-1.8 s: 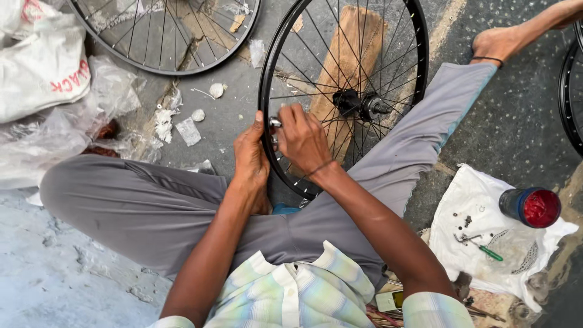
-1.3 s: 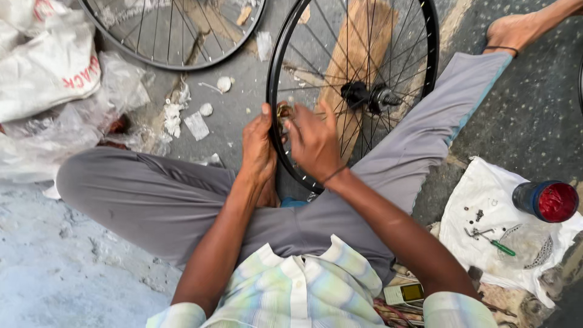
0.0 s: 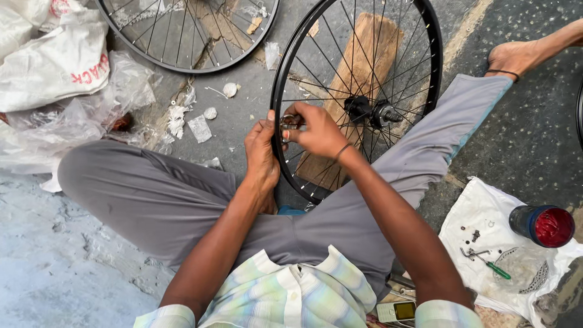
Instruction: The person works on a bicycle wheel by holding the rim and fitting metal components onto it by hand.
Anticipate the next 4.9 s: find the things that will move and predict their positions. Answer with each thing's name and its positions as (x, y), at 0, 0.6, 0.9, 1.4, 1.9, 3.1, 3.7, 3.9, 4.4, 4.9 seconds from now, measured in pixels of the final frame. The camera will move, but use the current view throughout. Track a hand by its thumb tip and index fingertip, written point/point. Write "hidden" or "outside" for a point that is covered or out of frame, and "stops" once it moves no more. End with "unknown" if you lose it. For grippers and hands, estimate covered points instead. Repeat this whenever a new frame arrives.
round metal spoke wrench: (291, 120) (304, 111) (286, 114) (281, 111) (282, 114) (282, 114) (298, 110) (287, 112) (291, 116) (294, 120)
left hand: (268, 113)/(275, 125) (265, 108)/(272, 122) (267, 106)/(274, 115) (262, 107)/(269, 119) (267, 104)/(277, 114) (263, 106)/(278, 110) (266, 104)/(273, 108) (268, 105)/(276, 112) (255, 93)/(272, 101) (271, 113)/(279, 125)
right hand: (285, 134)/(289, 119) (295, 111)/(302, 99) (289, 124)/(286, 109) (278, 122)/(277, 105) (286, 118)/(290, 113) (280, 127)/(287, 117) (292, 119)/(299, 105) (284, 128)/(278, 100) (289, 120)/(295, 116) (293, 129)/(295, 114)

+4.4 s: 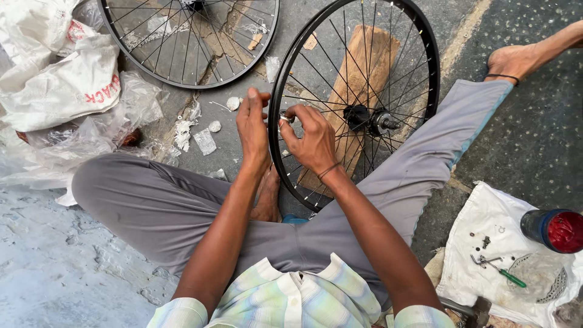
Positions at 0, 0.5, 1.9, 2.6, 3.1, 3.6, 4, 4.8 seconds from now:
round metal spoke wrench: (287, 118) (290, 121) (297, 112) (284, 121) (292, 121) (291, 116) (287, 120) (292, 121)
left hand: (251, 97)/(269, 105) (268, 116)/(277, 127) (271, 103)/(278, 119) (269, 115)/(284, 121) (275, 119)/(291, 120) (272, 113)/(290, 119) (269, 114)/(281, 129) (276, 115)/(284, 125)
right hand: (285, 122)/(291, 118) (289, 130)/(291, 116) (292, 119)/(300, 107) (289, 130)/(286, 117) (293, 135)/(294, 119) (292, 126)/(297, 108) (289, 127)/(293, 113) (291, 121)/(297, 116)

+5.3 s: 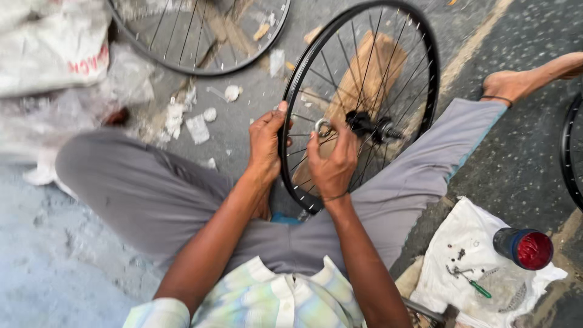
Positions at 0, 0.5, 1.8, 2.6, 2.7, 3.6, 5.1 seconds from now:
round metal spoke wrench: (323, 128) (300, 121) (301, 122) (308, 112) (300, 115) (299, 118) (322, 113)
right hand: (316, 135)/(333, 121) (302, 128)/(305, 117) (298, 131)/(306, 119) (309, 121)/(312, 107) (305, 129)/(299, 106) (304, 119)/(307, 110) (315, 120)/(328, 107)

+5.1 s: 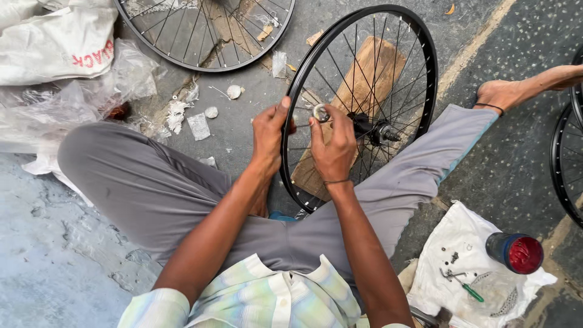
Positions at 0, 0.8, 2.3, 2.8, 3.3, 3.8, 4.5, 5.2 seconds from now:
round metal spoke wrench: (321, 113) (299, 113) (304, 116) (295, 116) (299, 111) stops
left hand: (285, 102)/(290, 122) (281, 100)/(290, 117) (284, 90)/(289, 104) (280, 106)/(282, 111) (284, 106)/(291, 104) (279, 106)/(285, 112) (282, 103)/(291, 109) (283, 106)/(289, 119)
right hand: (313, 119)/(327, 107) (301, 120)/(306, 113) (301, 117)/(306, 114) (298, 118)/(297, 108) (295, 120)/(301, 113) (294, 123)/(299, 103) (297, 120)/(301, 113) (298, 113)/(306, 105)

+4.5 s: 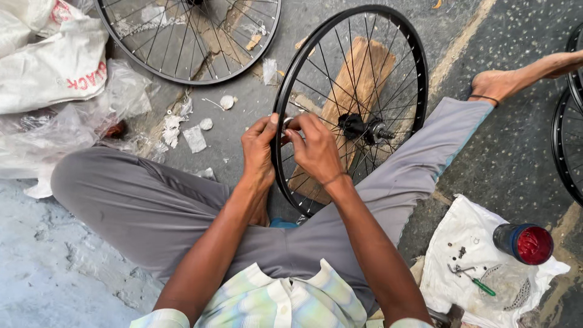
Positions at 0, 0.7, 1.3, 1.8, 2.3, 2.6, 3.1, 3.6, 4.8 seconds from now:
round metal spoke wrench: (288, 122) (291, 124) (299, 128) (288, 131) (294, 132) (293, 133) (287, 131) (290, 130) (286, 124)
left hand: (273, 116)/(283, 121) (275, 118)/(282, 130) (275, 102)/(281, 119) (271, 119)/(281, 132) (274, 118)/(284, 131) (273, 120)/(282, 132) (274, 116)/(286, 135) (277, 116)/(285, 121) (267, 118)/(274, 130)
right hand: (288, 131)/(292, 124) (290, 124)/(297, 116) (296, 132)/(303, 130) (295, 134)/(293, 125) (291, 142)/(297, 117) (291, 139)/(301, 114) (288, 140)/(294, 134) (291, 137)/(294, 123) (284, 139)/(284, 117)

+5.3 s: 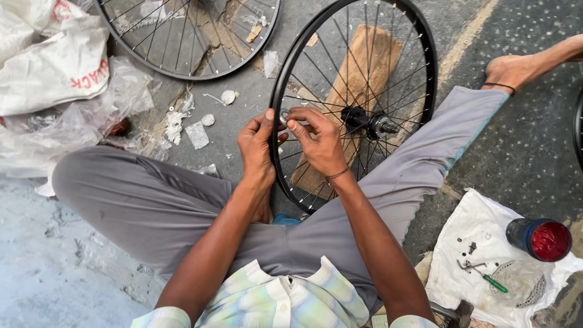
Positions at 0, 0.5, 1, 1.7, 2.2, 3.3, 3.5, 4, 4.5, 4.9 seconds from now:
round metal spoke wrench: (285, 117) (287, 119) (290, 115) (287, 115) (289, 120) (287, 120) (291, 121) (289, 117) (289, 139) (285, 141)
left hand: (268, 113)/(276, 118) (272, 111)/(280, 116) (273, 113)/(285, 113) (269, 113)/(281, 121) (270, 114)/(280, 121) (268, 115)/(288, 127) (272, 116)/(285, 128) (269, 109)/(281, 122) (264, 135)/(275, 143) (269, 138)/(278, 142)
right hand: (290, 125)/(290, 116) (288, 123)/(294, 115) (291, 118)/(294, 105) (287, 134)/(290, 107) (287, 131)/(281, 113) (287, 125)/(290, 111) (291, 112)/(297, 117) (287, 126)/(297, 105) (291, 142)/(290, 128) (291, 142)/(293, 136)

